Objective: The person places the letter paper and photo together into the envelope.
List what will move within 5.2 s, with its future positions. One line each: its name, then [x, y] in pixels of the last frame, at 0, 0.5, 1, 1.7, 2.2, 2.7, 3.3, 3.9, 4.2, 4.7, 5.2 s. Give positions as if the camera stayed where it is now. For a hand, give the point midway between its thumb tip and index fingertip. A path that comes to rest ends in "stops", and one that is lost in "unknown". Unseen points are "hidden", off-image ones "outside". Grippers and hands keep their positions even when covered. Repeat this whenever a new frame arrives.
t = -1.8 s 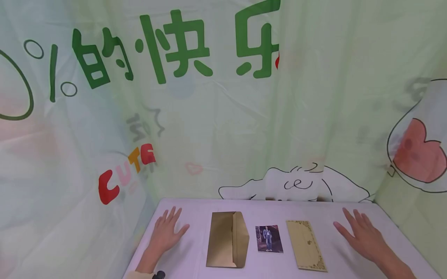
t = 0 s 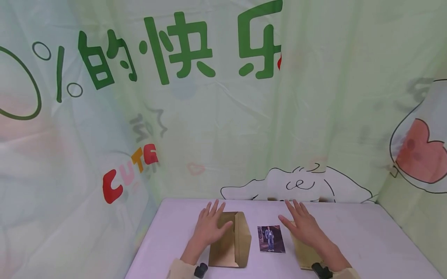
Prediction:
photo of a person: [271, 239] [271, 239] [271, 239] [271, 239] [271, 239] [271, 239] [271, 239] [271, 239] [271, 238] [270, 237] [270, 229]
left hand: [238, 212] [242, 217] [246, 227] [247, 232] [244, 238] [242, 239] stops
right hand: [293, 209] [277, 213] [257, 228] [251, 237] [251, 236] [251, 236] [255, 231] [279, 228] [285, 230] [285, 228] [290, 218]

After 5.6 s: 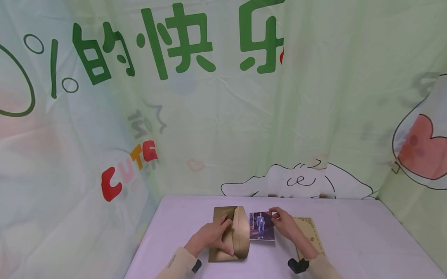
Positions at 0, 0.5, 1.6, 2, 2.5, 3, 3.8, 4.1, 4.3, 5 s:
photo of a person: [262, 226] [246, 231] [235, 239] stops
folded tan letter paper: [309, 241] [309, 241] [309, 241] [309, 241] [309, 241] [309, 241] [307, 241] [308, 242] [308, 243] [302, 229]
right hand: [282, 215] [264, 217] [242, 223] [243, 222] [261, 223] [282, 225] [316, 231] [323, 230] [326, 232] [322, 220]

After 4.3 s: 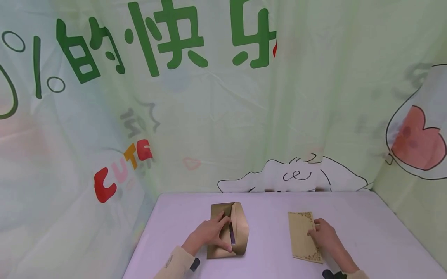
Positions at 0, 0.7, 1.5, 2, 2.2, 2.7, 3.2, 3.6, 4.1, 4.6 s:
folded tan letter paper: [305, 236] [298, 224] [279, 222] [265, 221] [258, 221] [245, 224] [239, 225] [235, 227] [232, 229] [232, 230]
right hand: [323, 225] [319, 214] [298, 211] [283, 210] [276, 210] [265, 212] [256, 214] [249, 216] [241, 219] [240, 219]

